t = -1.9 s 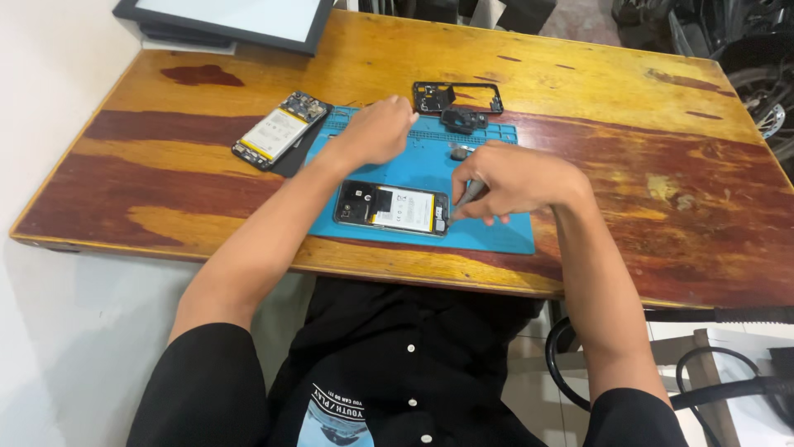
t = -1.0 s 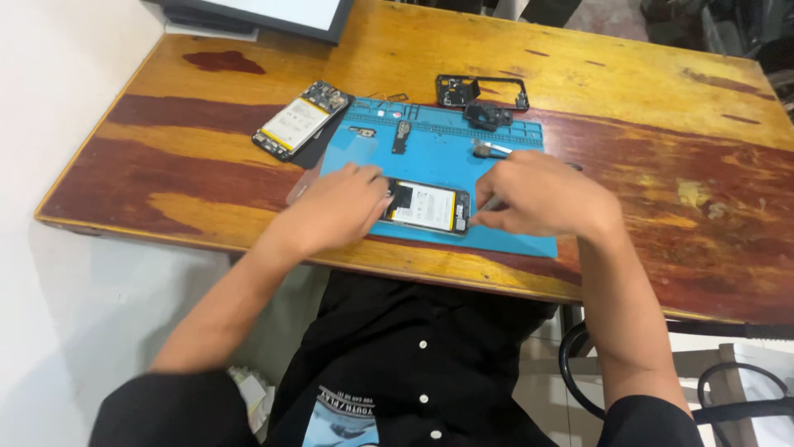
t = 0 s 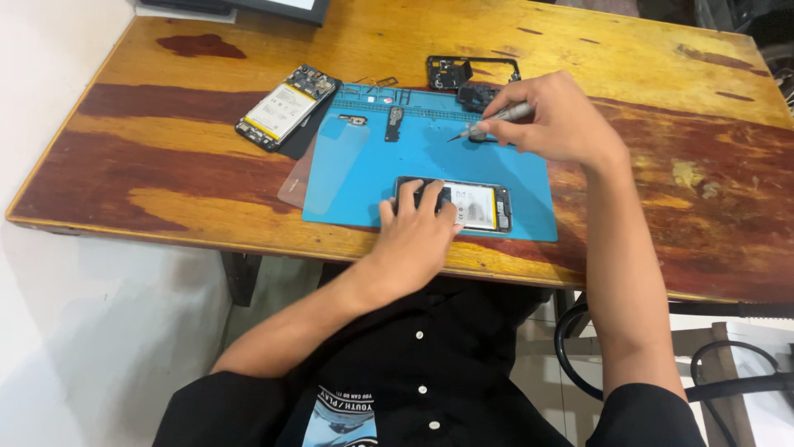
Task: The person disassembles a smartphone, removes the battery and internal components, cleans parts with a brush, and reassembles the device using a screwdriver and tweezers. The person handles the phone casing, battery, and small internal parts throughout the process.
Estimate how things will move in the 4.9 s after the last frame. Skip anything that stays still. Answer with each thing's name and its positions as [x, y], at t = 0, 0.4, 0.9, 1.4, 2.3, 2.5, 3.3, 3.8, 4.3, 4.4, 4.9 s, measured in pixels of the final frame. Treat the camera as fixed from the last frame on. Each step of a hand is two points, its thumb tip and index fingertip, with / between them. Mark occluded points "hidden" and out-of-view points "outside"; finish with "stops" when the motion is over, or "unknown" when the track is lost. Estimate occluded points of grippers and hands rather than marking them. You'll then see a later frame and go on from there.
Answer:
silver precision screwdriver: [496, 120] [503, 88] [497, 87] [478, 89] [460, 100] [460, 100] [460, 120] [451, 121] [466, 115] [464, 114] [474, 84]
left hand: [456, 229]/[449, 211] [418, 134]/[405, 134] [424, 113]/[414, 118] [403, 70]/[408, 92] [410, 73]/[413, 95] [411, 75]/[414, 94] [411, 140]/[410, 141] [382, 178]/[384, 157] [374, 202]/[364, 191] [376, 195]/[366, 186] [410, 56]/[411, 91]
right hand: [486, 126]/[488, 117] [492, 89]/[500, 80] [489, 86]/[496, 77] [469, 88]/[475, 78] [450, 100]/[459, 90] [450, 99]/[458, 90] [450, 117]/[459, 120] [438, 119]/[446, 119] [454, 110]/[462, 114] [453, 109]/[461, 111] [467, 75]/[475, 75]

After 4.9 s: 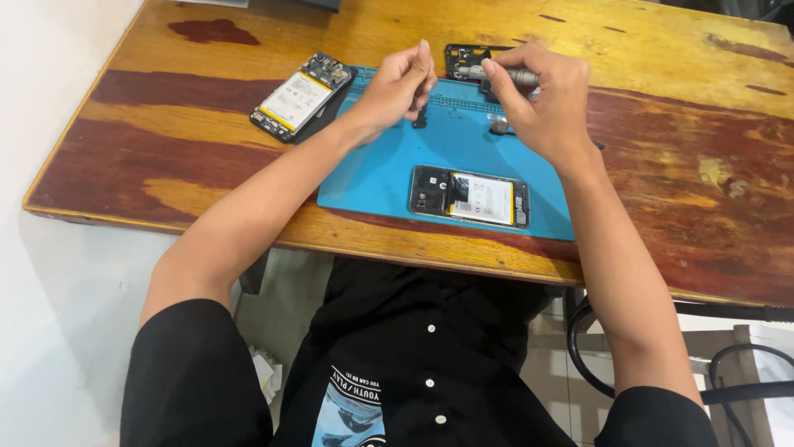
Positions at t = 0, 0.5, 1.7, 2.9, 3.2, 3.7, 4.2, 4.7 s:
silver precision screwdriver: [494, 75] [479, 88] [496, 69] [477, 90] [480, 89] [476, 91] [466, 92] [442, 117]
left hand: [427, 44]/[427, 80] [424, 65]/[424, 93] [429, 120]/[422, 110] [432, 129]/[427, 116] [433, 130]/[426, 117] [432, 129]/[425, 119] [423, 147]/[421, 137] [407, 183]/[417, 164]
right hand: [487, 64]/[495, 65] [473, 78]/[479, 79] [492, 65]/[501, 59] [464, 94]/[514, 68] [466, 92]/[516, 69] [462, 92]/[510, 68] [456, 88]/[494, 67] [432, 113]/[460, 83]

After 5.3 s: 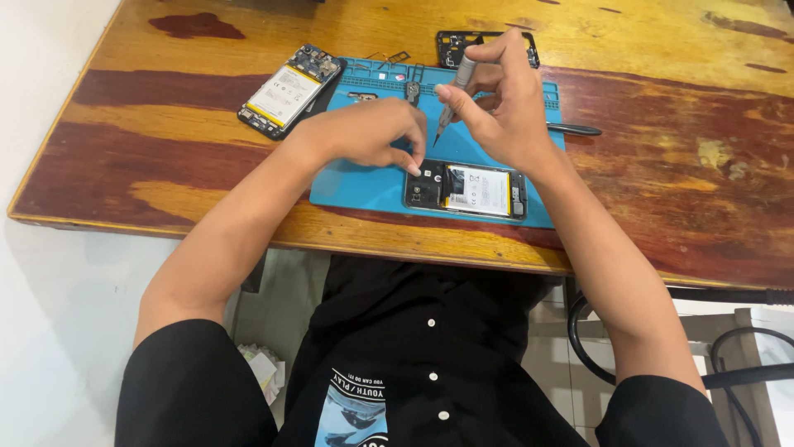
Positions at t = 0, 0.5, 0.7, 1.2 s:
silver precision screwdriver: [454, 96] [484, 69] stops
left hand: [411, 173]/[413, 167] [438, 107]/[436, 119] [438, 88]/[447, 103] [437, 86]/[447, 101]
right hand: [445, 87]/[478, 58] [476, 62]/[518, 41] [486, 60]/[536, 43] [485, 63]/[534, 47]

